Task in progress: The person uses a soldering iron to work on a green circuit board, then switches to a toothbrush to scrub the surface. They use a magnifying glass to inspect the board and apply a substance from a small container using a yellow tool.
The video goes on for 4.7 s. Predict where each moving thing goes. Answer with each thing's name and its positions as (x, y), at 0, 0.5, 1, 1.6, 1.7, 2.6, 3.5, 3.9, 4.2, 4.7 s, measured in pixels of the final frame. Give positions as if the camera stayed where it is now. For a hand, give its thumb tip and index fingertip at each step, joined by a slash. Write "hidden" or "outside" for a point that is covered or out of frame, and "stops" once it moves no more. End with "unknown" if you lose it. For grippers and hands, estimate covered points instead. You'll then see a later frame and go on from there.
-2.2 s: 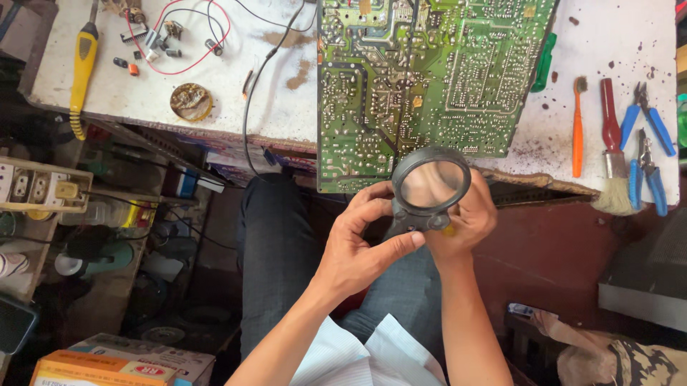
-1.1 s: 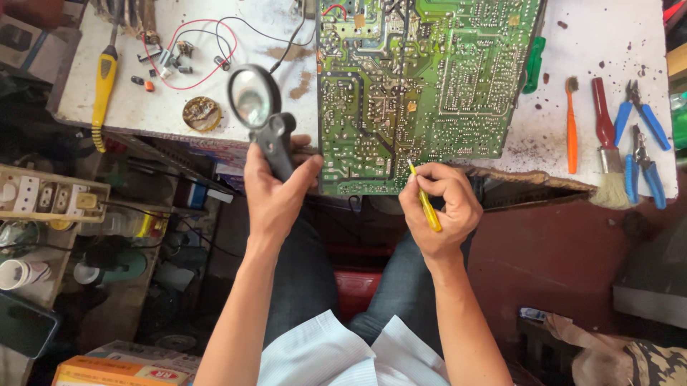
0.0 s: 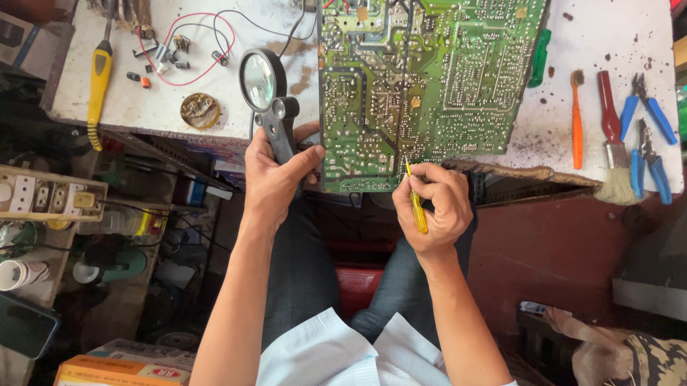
thin yellow tool: (415, 203) (420, 208) (414, 210) (411, 212) (411, 208) (426, 176) (417, 167) stops
right hand: (405, 177)/(416, 187) (404, 181)/(415, 191) (405, 182)/(414, 192) (400, 183)/(410, 194) (401, 183)/(411, 195) (408, 152)/(421, 155) (397, 147)/(406, 148) stops

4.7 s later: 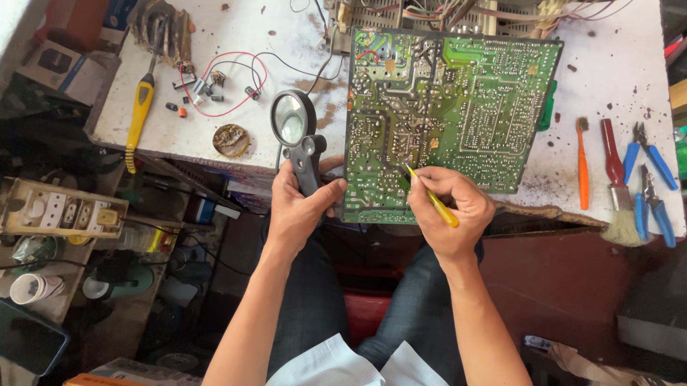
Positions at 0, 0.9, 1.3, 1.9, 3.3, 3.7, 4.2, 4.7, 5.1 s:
thin yellow tool: (436, 200) (434, 204) (440, 194) (419, 172) (433, 160) (430, 161) (431, 160) (430, 165) (433, 167)
right hand: (417, 180)/(423, 184) (415, 183)/(425, 190) (421, 171)/(434, 174) (402, 150)/(416, 158) (412, 149)/(418, 148) stops

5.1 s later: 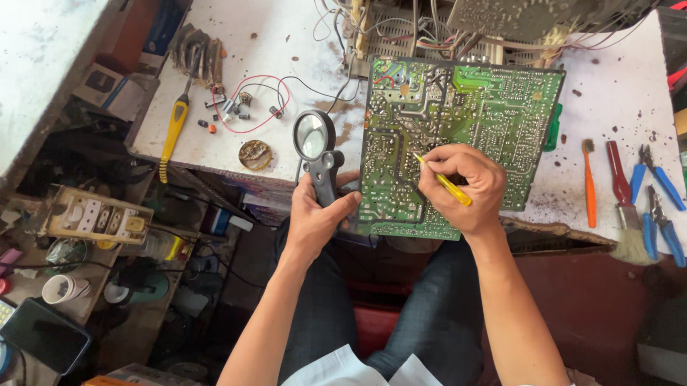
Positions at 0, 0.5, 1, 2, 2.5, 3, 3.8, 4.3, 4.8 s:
thin yellow tool: (445, 182) (445, 194) (451, 191) (432, 190) (530, 226) (608, 195) (459, 213) (447, 239) (604, 223)
orange toothbrush: (589, 184) (589, 184) (589, 184) (589, 184) (589, 184) (593, 173) (438, 178) (426, 202) (599, 172)
right hand: (422, 163)/(433, 169) (422, 173)/(434, 178) (430, 167)/(442, 174) (417, 167)/(432, 175) (513, 196)/(517, 198) (602, 194)/(611, 194) (446, 186)/(454, 187) (449, 196)/(458, 209) (571, 193)/(576, 207)

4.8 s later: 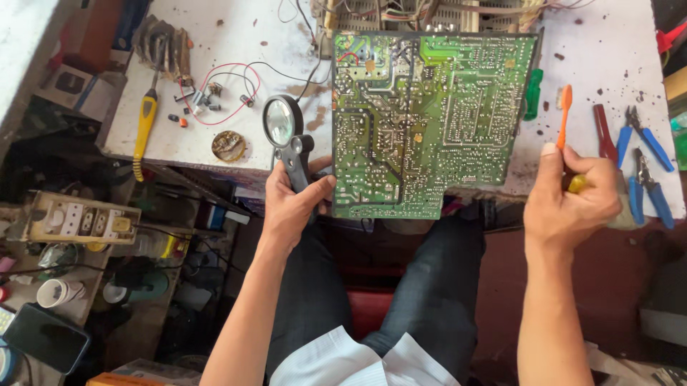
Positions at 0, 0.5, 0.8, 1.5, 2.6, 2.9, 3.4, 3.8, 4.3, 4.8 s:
black magnifying glass: (290, 144) (289, 144) (288, 147) (290, 146) (288, 143) (287, 139) (293, 132) (300, 123) (307, 102) (306, 104)
thin yellow tool: (576, 183) (631, 157) (595, 198) (461, 203) (588, 174) (607, 155) (567, 149) (491, 146) (458, 114) (456, 112)
orange toothbrush: (562, 131) (570, 148) (570, 148) (570, 148) (565, 142) (575, 145) stops
left hand: (329, 178)/(315, 156) (330, 180)/(315, 157) (330, 180)/(316, 158) (332, 180)/(316, 158) (329, 175)/(317, 160) (321, 168)/(308, 161) (318, 162)/(285, 164) (317, 147)/(298, 150) (340, 140)/(320, 126) (340, 143)/(320, 127)
right hand: (542, 156)/(548, 170) (619, 160)/(615, 163) (617, 190)/(570, 187) (439, 183)/(443, 178) (568, 156)/(579, 144) (591, 145)/(602, 132) (553, 162)/(560, 148) (479, 141)/(483, 129) (448, 108)/(454, 95) (448, 110)/(454, 94)

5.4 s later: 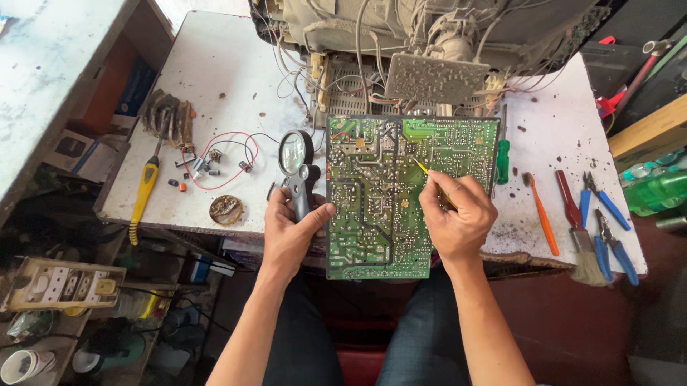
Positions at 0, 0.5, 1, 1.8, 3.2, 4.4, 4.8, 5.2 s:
thin yellow tool: (435, 180) (440, 186) (437, 187) (432, 186) (583, 192) (454, 213) (441, 224) (502, 204)
orange toothbrush: (542, 214) (542, 214) (542, 214) (542, 214) (542, 214) (434, 182) (419, 190) (496, 166)
right hand: (428, 179)/(431, 169) (429, 179)/(433, 168) (427, 179)/(430, 168) (424, 179)/(428, 169) (577, 197)/(586, 188) (430, 200)/(430, 208) (432, 200)/(432, 204) (490, 190)/(485, 197)

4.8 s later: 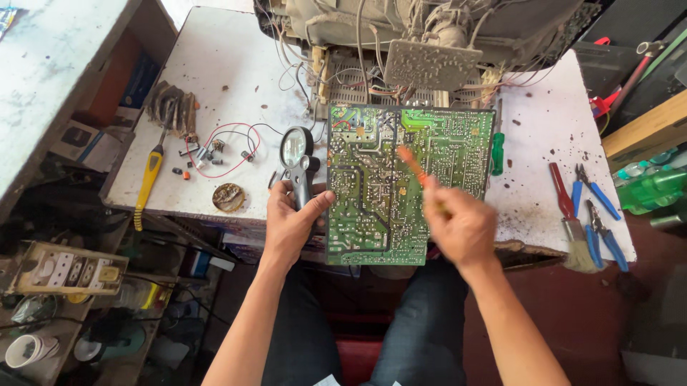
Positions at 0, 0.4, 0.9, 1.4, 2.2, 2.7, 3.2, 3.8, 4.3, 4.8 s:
thin yellow tool: (441, 208) (502, 189) (571, 202) (592, 200) (550, 235) (526, 255) (518, 222) (552, 195) (551, 188) (560, 194)
orange toothbrush: (420, 175) (495, 153) (557, 197) (549, 198) stops
left hand: (331, 194)/(311, 183) (329, 194)/(310, 184) (335, 196)/(317, 185) (333, 196)/(315, 188) (325, 203)/(295, 190) (325, 192)/(293, 180) (323, 193)/(292, 180) (319, 185)/(293, 174) (321, 190)/(295, 167) (167, 200)/(141, 200)
right hand: (432, 185)/(433, 189) (489, 176)/(485, 183) (560, 208)/(569, 210) (578, 213)/(573, 197) (549, 233)/(532, 234) (531, 238)/(531, 219) (507, 226)/(509, 209) (550, 201)/(556, 194) (564, 196)/(569, 191) (592, 237)/(591, 228)

